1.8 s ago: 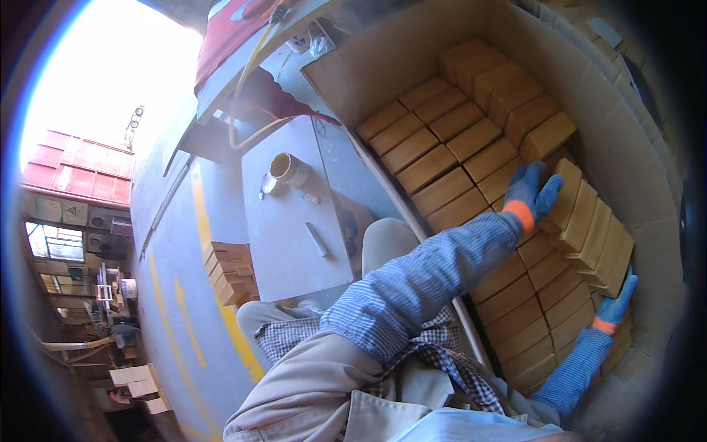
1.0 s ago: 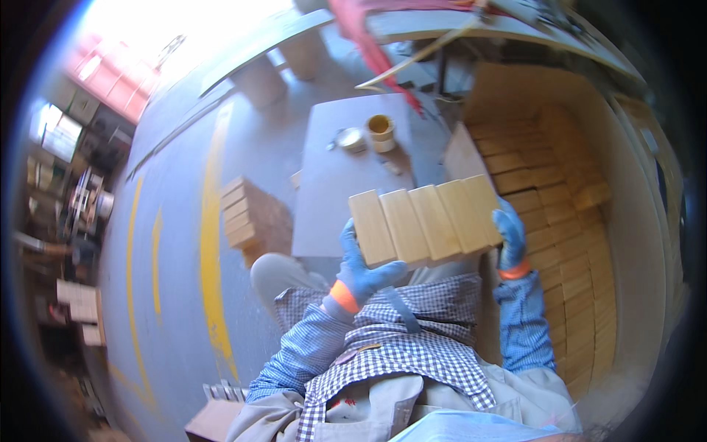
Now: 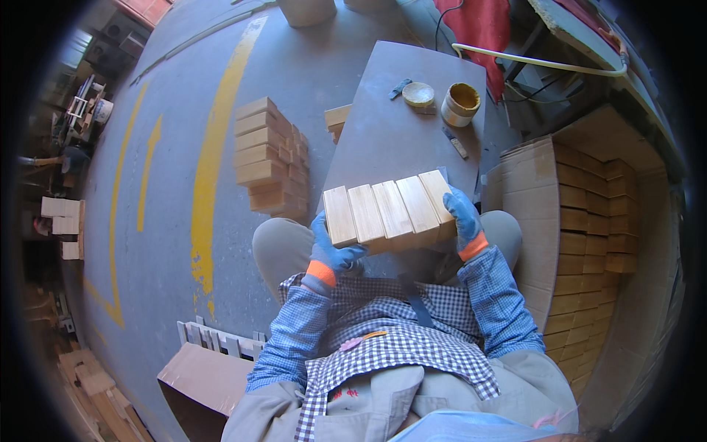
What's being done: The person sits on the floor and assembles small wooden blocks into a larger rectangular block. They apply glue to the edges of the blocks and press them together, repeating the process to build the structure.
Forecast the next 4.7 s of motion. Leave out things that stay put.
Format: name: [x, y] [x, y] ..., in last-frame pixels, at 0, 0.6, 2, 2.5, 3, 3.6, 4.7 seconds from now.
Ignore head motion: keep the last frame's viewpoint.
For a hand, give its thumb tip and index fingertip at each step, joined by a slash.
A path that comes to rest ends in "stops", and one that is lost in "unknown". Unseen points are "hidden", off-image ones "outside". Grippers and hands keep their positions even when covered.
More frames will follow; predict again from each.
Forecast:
row of wooden blocks: [389, 212] [389, 205] [392, 203] [408, 203] [403, 196] stops
wooden block: [367, 214] [367, 207] [366, 200] [390, 202] [368, 198] [361, 212] [356, 209]
left hand: [365, 245]/[330, 208] [365, 241]/[329, 203] [371, 239]/[338, 184] [370, 233]/[369, 185] [382, 245]/[352, 166] [382, 262]/[336, 194] [381, 248]/[343, 194]
right hand: [447, 195]/[434, 188] [447, 194]/[439, 183] [450, 207]/[460, 189] [457, 199]/[466, 182] [385, 199]/[378, 178] [382, 218]/[367, 198] [454, 145]/[459, 136]

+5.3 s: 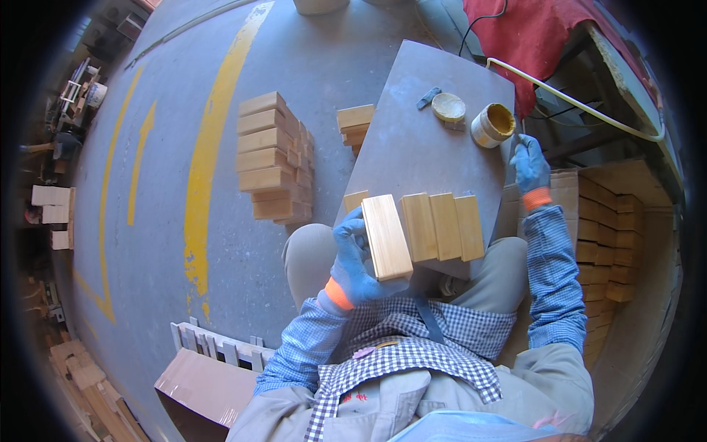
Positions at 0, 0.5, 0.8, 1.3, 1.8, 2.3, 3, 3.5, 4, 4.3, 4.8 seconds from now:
small putty knife: [523, 130] [502, 118] [499, 120] [507, 137] [389, 207] [383, 208] [504, 128] [504, 125] [405, 200] [387, 205] [385, 205]
right hand: [518, 146]/[514, 138] [504, 118]/[504, 111] [502, 119]/[502, 113] [515, 144]/[510, 140] [408, 213]/[398, 201] [403, 211]/[394, 200] [513, 131]/[509, 124] [514, 128]/[511, 124] [432, 206]/[420, 193] [407, 208]/[397, 199] [404, 210]/[392, 199]

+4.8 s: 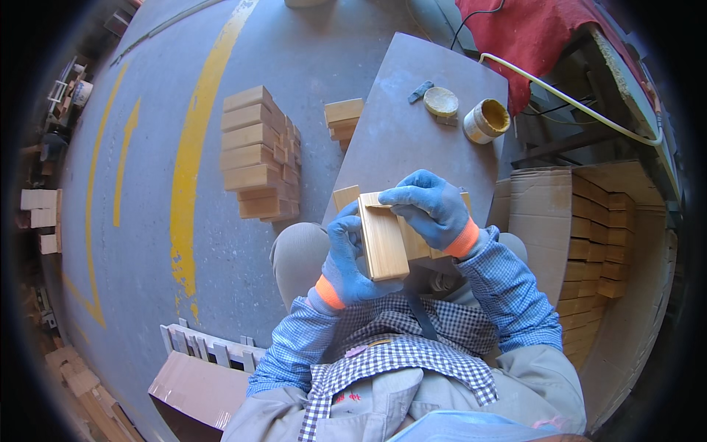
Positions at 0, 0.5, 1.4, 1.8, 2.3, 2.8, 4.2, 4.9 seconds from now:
row of wooden blocks: [418, 243] [418, 243] [418, 243] [418, 243] [418, 243] [418, 243] [418, 243] [420, 220]
wooden block: [382, 236] [383, 235] [383, 236] [384, 236] [387, 245] [389, 239] [440, 262] [471, 217]
small putty knife: [378, 204] [377, 218] [381, 238] [400, 191] [378, 150] [394, 191] [474, 156] [474, 156]
left hand: [401, 285]/[371, 216] [402, 286]/[371, 216] [403, 287]/[369, 218] [403, 286]/[369, 218] [403, 290]/[370, 221] [404, 290]/[370, 224] [445, 308]/[433, 263] [370, 237]/[332, 205]
right hand: [398, 209]/[385, 198] [401, 224]/[387, 213] [409, 240]/[392, 233] [395, 235]/[405, 199] [357, 196]/[390, 160] [370, 242]/[395, 186] [434, 295]/[440, 245] [454, 234]/[476, 208]

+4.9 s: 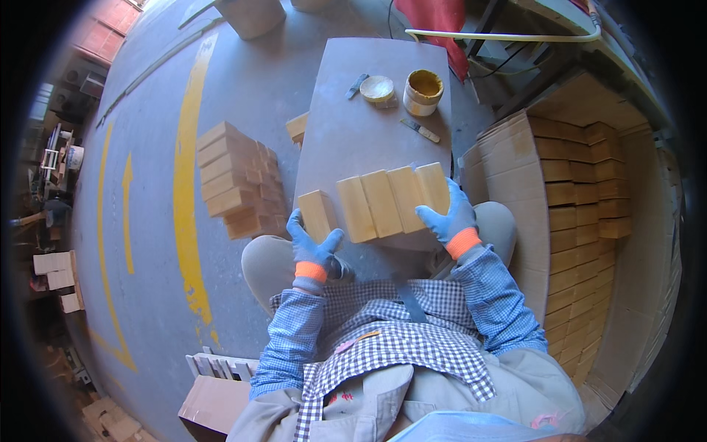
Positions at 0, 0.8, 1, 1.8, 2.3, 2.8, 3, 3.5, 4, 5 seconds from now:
row of wooden blocks: [379, 204] [350, 200] [350, 197] [348, 197] [345, 189] [352, 197] [356, 195] [349, 185] [349, 183] [355, 198]
wooden block: [433, 190] [401, 182] [401, 178] [403, 178] [403, 162] [406, 169] [409, 168] [400, 157] [398, 155] [408, 170]
wooden block: [407, 199] [375, 191] [374, 188] [374, 187] [372, 178] [378, 185] [382, 184] [375, 175] [374, 173] [379, 190]
left hand: [337, 231]/[299, 210] [292, 214]/[305, 205] [287, 207]/[305, 200] [280, 208]/[307, 201] [318, 229]/[289, 212] [308, 224]/[306, 207] [323, 222]/[299, 211] [323, 224]/[288, 210] [324, 218]/[289, 207] [311, 215]/[300, 217]
right hand: [418, 210]/[438, 180] [410, 173]/[407, 163] [414, 156]/[398, 163] [402, 168]/[409, 171] [399, 186]/[411, 158] [401, 195]/[414, 168] [403, 195]/[416, 168] [396, 185]/[403, 150] [395, 181]/[402, 149] [396, 175]/[397, 172]

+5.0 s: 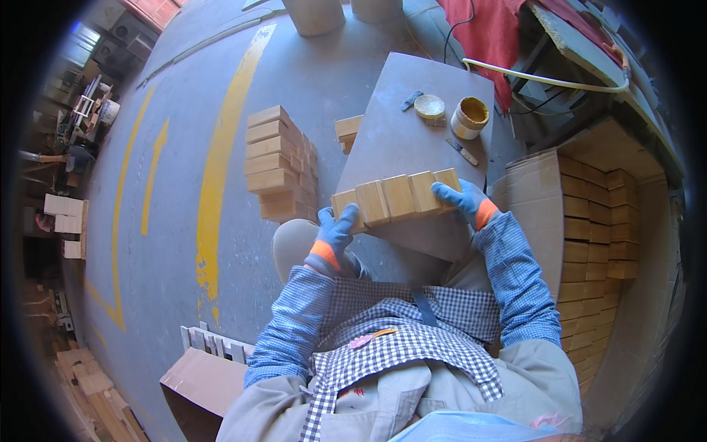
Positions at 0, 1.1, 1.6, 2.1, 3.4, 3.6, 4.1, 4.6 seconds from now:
row of wooden blocks: [397, 199] [396, 199] [397, 198] [396, 195] [355, 193] stops
wooden block: [423, 193] [418, 191] [419, 191] [418, 191] [385, 209] [379, 210] stops
small putty knife: [462, 151] [462, 151] [462, 151] [462, 151] [456, 146] [454, 148] [417, 169] [373, 180]
left hand: [351, 208]/[337, 209] [377, 234]/[348, 202] [378, 227]/[350, 197] [374, 230]/[339, 199] [362, 201]/[392, 202] [352, 205]/[386, 204] stops
right hand: [438, 185]/[435, 185] [428, 217]/[442, 172] [427, 218]/[445, 174] [426, 220]/[448, 176] [457, 152]/[463, 138] [460, 154]/[463, 147] [433, 175]/[424, 167] [389, 186]/[377, 174]

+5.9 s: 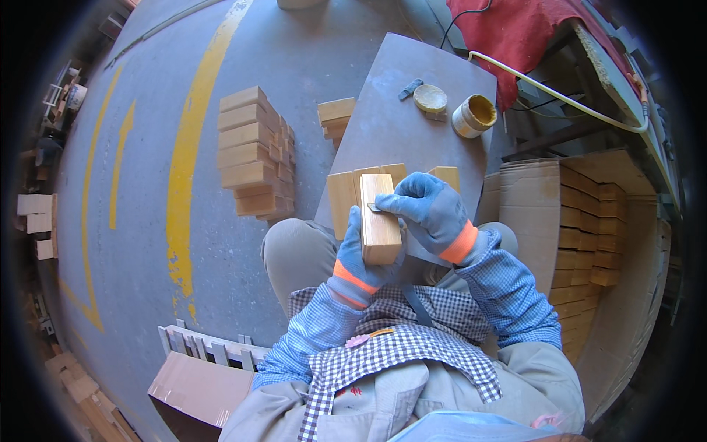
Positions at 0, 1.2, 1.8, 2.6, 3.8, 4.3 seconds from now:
small putty knife: [374, 207] [374, 180] [373, 203] [376, 231] [390, 240] [387, 241]
right hand: [392, 217]/[381, 205] [394, 187]/[380, 176] [391, 210]/[377, 200] [396, 241]/[385, 227] [406, 239]/[395, 229] [410, 245]/[399, 231]

